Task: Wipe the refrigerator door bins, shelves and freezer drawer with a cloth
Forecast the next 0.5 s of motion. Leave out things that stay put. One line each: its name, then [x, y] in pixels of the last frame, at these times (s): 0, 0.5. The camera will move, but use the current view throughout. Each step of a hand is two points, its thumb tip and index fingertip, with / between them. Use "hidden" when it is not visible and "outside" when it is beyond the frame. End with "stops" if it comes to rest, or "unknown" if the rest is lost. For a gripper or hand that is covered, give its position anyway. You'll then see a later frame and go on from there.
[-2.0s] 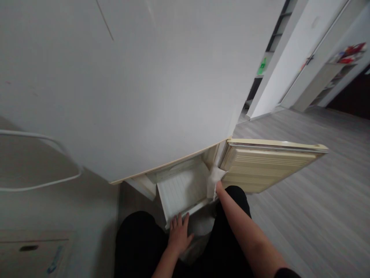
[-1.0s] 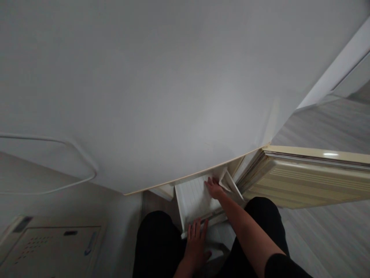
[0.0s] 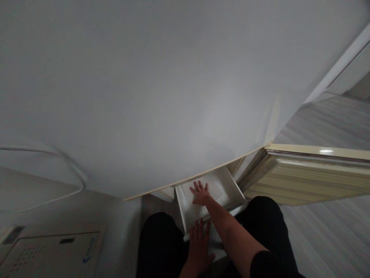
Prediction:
white cleaning cloth: [207, 192] [216, 187]
right hand: [193, 204]/[191, 188] [209, 199]/[215, 181]

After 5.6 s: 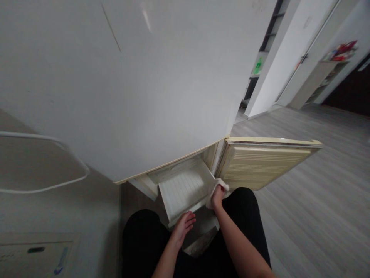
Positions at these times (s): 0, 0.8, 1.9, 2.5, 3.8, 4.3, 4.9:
white cleaning cloth: [216, 189] [198, 202] [197, 202] [198, 200] [197, 201] [197, 200] [186, 204]
left hand: [189, 211]/[192, 213] [189, 211]/[193, 214] [189, 213]/[193, 214] [188, 213]/[191, 212] [187, 212]/[190, 210] [188, 211]/[190, 210] [186, 206]/[188, 205]
right hand: [217, 185]/[210, 185] [196, 199]/[197, 201] [196, 199]/[196, 201] [195, 199]/[195, 201] [195, 199]/[195, 201] [195, 199]/[195, 200] [189, 221]/[185, 221]

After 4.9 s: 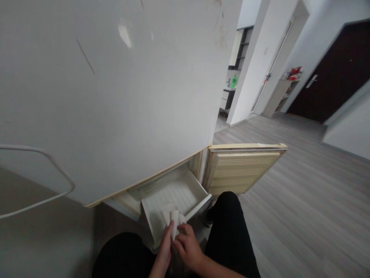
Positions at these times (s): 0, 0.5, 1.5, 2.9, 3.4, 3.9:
white cleaning cloth: [173, 219] [182, 217] [182, 230] [177, 229] hidden hidden
left hand: [174, 222]/[176, 220] [180, 230]/[181, 219] [195, 239]/[195, 224] [192, 237]/[194, 223] [198, 238]/[197, 227] [183, 228]/[183, 232]
right hand: [176, 238]/[173, 239] [181, 225]/[178, 230] [190, 224]/[184, 229] unknown

